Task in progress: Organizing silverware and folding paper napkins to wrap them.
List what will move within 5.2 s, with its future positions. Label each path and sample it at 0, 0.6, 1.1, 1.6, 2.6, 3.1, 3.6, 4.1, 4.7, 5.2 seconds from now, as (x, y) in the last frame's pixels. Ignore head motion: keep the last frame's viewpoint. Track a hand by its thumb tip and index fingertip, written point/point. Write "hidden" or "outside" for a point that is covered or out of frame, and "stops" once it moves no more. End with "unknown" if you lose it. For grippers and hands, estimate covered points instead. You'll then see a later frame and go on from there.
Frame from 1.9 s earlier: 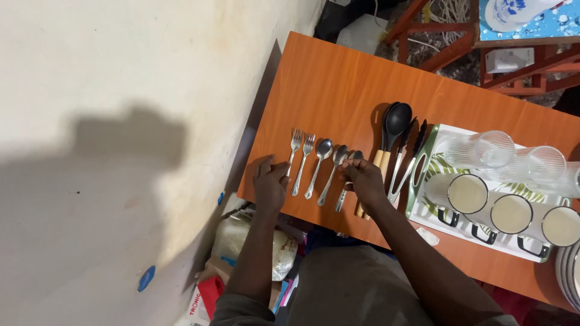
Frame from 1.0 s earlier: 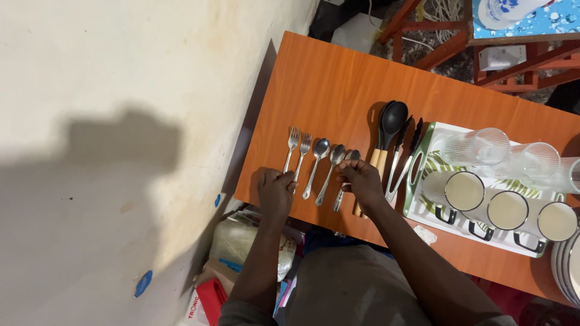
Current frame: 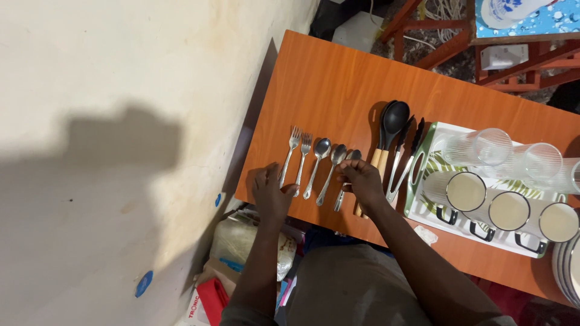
silver fork: (288, 158) (285, 155) (285, 155) (285, 155) (285, 155) (285, 155) (284, 153) (296, 143) (296, 143) hidden
left hand: (298, 188)/(279, 166) (307, 190)/(311, 180) (315, 197)/(315, 186) (322, 201)/(320, 189) (301, 189)/(298, 175) (292, 187)/(287, 175) (280, 182)/(267, 171) (291, 170)/(281, 159) (552, 257)/(553, 231) outside
right hand: (345, 166)/(340, 167) (351, 165)/(349, 165) (356, 171)/(354, 171) (345, 183)/(349, 176) (346, 179)/(348, 175) (347, 178)/(348, 176) (349, 176)/(349, 176) (363, 173)/(363, 174) outside outside

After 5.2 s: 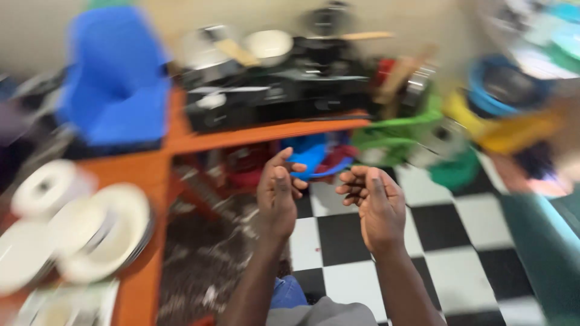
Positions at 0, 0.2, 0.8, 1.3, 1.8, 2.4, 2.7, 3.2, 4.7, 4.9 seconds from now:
left hand: (279, 172)/(290, 151) (343, 114)/(344, 105) (410, 32)/(418, 38) (430, 39)/(428, 35) (459, 25)/(460, 27) (485, 12)/(485, 14) (474, 7)/(474, 7) outside outside outside
right hand: (376, 173)/(355, 171) (433, 133)/(421, 130) (460, 68)/(450, 70) (461, 60)/(453, 61) (479, 53)/(471, 56) (502, 42)/(495, 43) (501, 26)/(493, 29) outside outside outside

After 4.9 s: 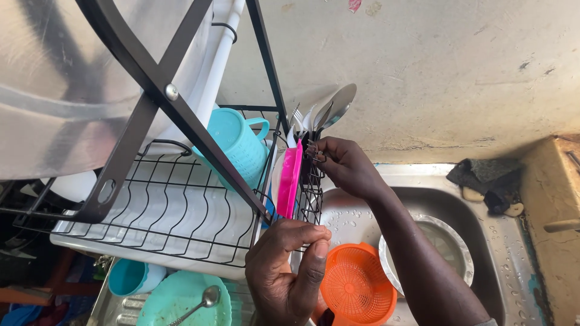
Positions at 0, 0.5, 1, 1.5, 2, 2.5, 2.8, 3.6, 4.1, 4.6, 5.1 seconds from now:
silver fork: hidden (316, 131) (336, 118) (333, 114) (291, 187) hidden hidden hidden hidden hidden hidden
left hand: (320, 241)/(319, 233) (316, 237)/(316, 227) (310, 230)/(313, 220) (288, 220)/(291, 210) (239, 258)/(239, 229) outside unknown
right hand: (314, 156)/(309, 155) (313, 150)/(311, 146) (330, 126)/(328, 121) (333, 118)/(328, 112) (311, 184)/(301, 177) outside unknown

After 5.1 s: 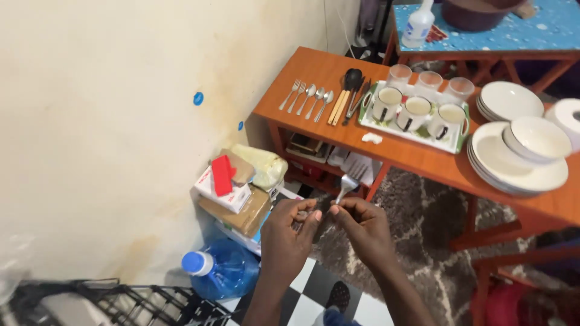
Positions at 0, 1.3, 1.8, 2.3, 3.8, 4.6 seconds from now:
silver fork: (339, 197) (302, 80) (290, 76) (269, 95) (269, 88) (269, 88)
small crumpled white tissue: (372, 139) (372, 139) hidden hidden hidden (354, 153)
left hand: (319, 212)/(313, 204) (302, 102)/(301, 101) (290, 95)/(290, 93) (272, 111)/(270, 111) (309, 75)/(308, 76) (348, 138)/(347, 141)
right hand: (334, 210)/(331, 210) (304, 103)/(300, 112) (294, 98)/(292, 109) (291, 101)/(293, 110) (321, 53)/(307, 70) (354, 150)/(357, 142)

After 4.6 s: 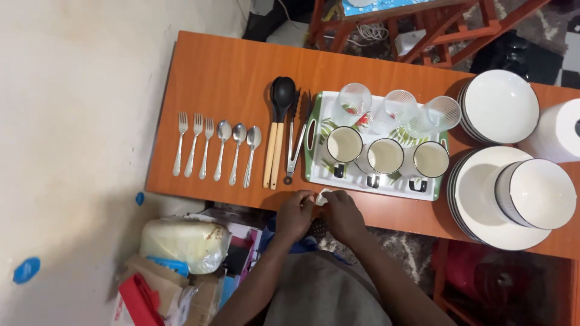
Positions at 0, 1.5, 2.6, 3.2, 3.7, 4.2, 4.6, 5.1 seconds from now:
silver spoon: (250, 157) (254, 162) (290, 132) (277, 113) (284, 114) (267, 110) (247, 132) (249, 173)
small crumpled white tissue: (322, 197) (282, 174) (306, 77) (281, 101) (293, 119) (268, 141) (246, 195) (265, 190)
left hand: (312, 197)/(311, 194) (260, 167)/(255, 171) (292, 145)/(295, 127) (280, 126)/(288, 111) (282, 130)/(287, 129) (264, 122)/(278, 111) (249, 133)/(255, 132) (251, 177)/(249, 178)
right hand: (323, 212)/(325, 196) (295, 173)/(291, 171) (303, 101)/(305, 91) (291, 119)/(288, 110) (307, 124)/(302, 110) (275, 145)/(268, 130) (254, 196)/(254, 195) (271, 193)/(280, 192)

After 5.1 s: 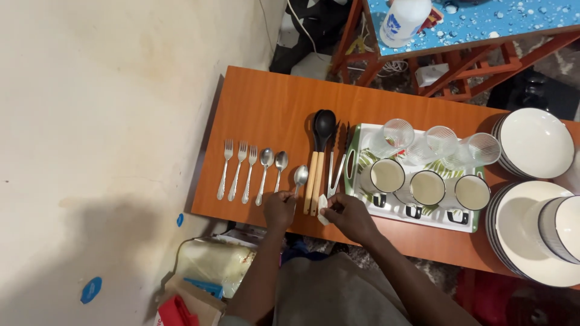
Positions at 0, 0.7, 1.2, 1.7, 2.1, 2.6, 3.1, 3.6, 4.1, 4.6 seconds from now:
silver spoon: (296, 192) (301, 187) (289, 175) stops
small crumpled white tissue: (323, 209) (332, 210) (336, 219) (336, 219) (336, 219) hidden hidden hidden hidden hidden
white paper roll: (574, 170) (574, 170) (574, 170) (574, 170) (574, 170) outside outside outside outside outside
left hand: (297, 196)/(294, 197) (303, 194)/(296, 197) (341, 172)/(335, 177) (536, 243)/(550, 231) outside outside outside outside outside outside
right hand: (323, 212)/(330, 211) (336, 223)/(341, 222) (345, 220)/(357, 220) (548, 249)/(488, 207) outside outside outside outside outside outside

